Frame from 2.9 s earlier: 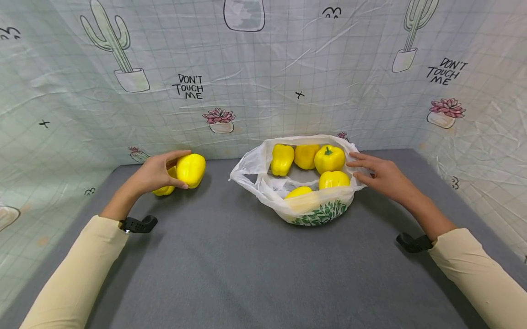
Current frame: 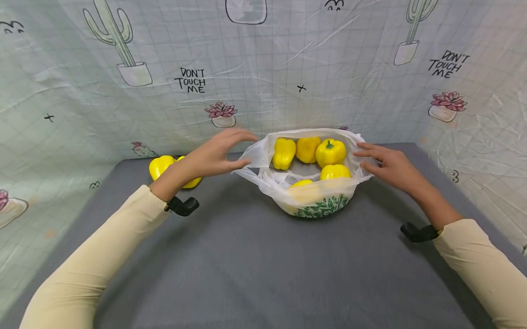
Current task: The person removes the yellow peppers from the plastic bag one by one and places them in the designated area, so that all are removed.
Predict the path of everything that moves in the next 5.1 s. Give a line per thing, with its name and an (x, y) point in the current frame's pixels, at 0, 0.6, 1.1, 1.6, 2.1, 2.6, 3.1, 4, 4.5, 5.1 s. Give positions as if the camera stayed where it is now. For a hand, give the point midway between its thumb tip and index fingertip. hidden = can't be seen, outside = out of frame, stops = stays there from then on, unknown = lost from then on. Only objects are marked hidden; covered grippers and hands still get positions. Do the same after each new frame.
left hand: (252, 151) (276, 153) (287, 156) (290, 162) (293, 168) (303, 164) (313, 155) (323, 148) (330, 152) (329, 156)

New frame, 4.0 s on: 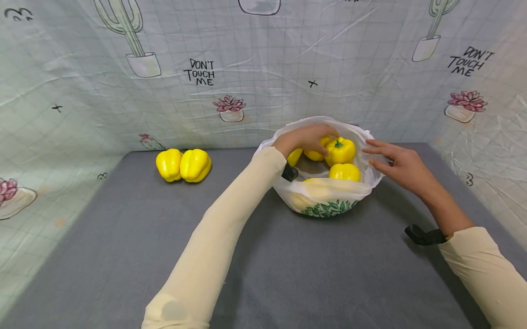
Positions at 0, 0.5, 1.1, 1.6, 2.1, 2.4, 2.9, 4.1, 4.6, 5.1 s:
yellow bell pepper: (340, 152) (346, 153) (345, 154) (349, 148) (351, 148) (350, 146) (345, 145) (333, 142) (327, 144) (325, 147)
left hand: (333, 145) (340, 150) (339, 154) (343, 146) (347, 143) (348, 138) (347, 133) (334, 141) (328, 143) (326, 144)

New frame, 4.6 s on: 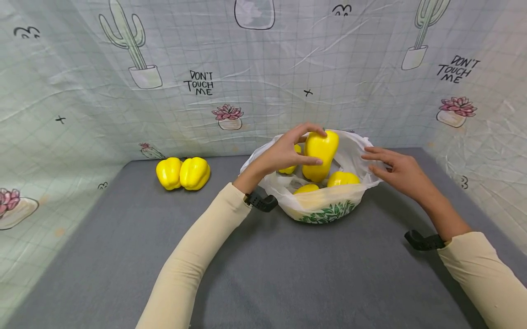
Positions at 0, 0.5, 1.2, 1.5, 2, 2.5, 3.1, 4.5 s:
yellow bell pepper: (322, 148) (320, 152) (310, 156) (303, 153) (293, 153) (287, 155) (269, 156) (239, 153)
left hand: (322, 148) (321, 149) (310, 152) (302, 150) (292, 150) (285, 153) (265, 155) (234, 150)

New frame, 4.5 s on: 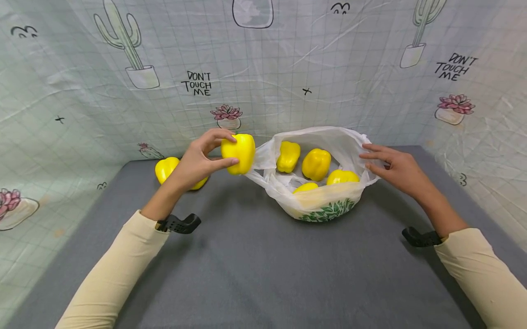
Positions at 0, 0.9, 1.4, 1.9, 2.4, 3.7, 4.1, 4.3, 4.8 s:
yellow bell pepper: (238, 154) (236, 165) (235, 158) (227, 143) (227, 144) (223, 156) (224, 159) (225, 162) (224, 169)
left hand: (234, 150) (221, 149) (220, 150) (218, 151) (218, 153) (215, 159) (217, 158) (219, 160) (221, 164)

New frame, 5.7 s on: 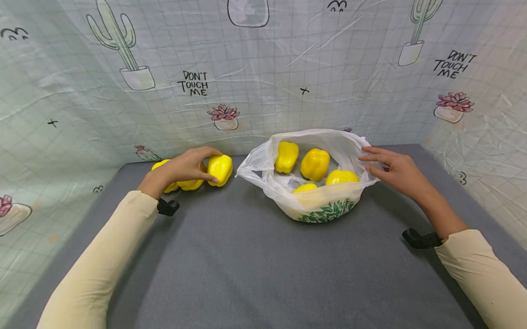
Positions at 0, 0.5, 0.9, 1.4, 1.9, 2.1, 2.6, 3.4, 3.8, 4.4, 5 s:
left hand: (217, 169) (210, 168) (213, 162) (229, 150) (258, 144) (269, 142) (295, 143) (318, 150) (317, 150) (322, 159) (314, 165)

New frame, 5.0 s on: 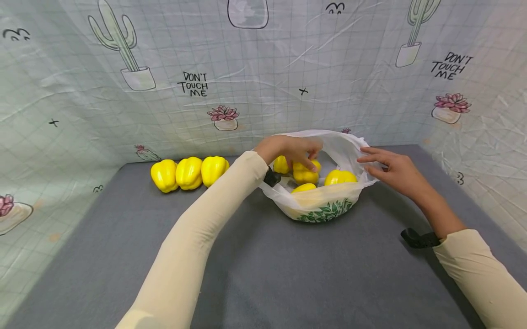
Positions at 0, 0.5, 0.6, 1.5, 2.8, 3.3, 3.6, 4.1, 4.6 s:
yellow bell pepper: (306, 171) (304, 173) (305, 173) (321, 152) (328, 135) (316, 141) (300, 144) (283, 155) (274, 160)
left hand: (313, 165) (312, 174) (312, 174) (322, 152) (332, 133) (319, 139) (302, 142) (285, 153) (276, 159)

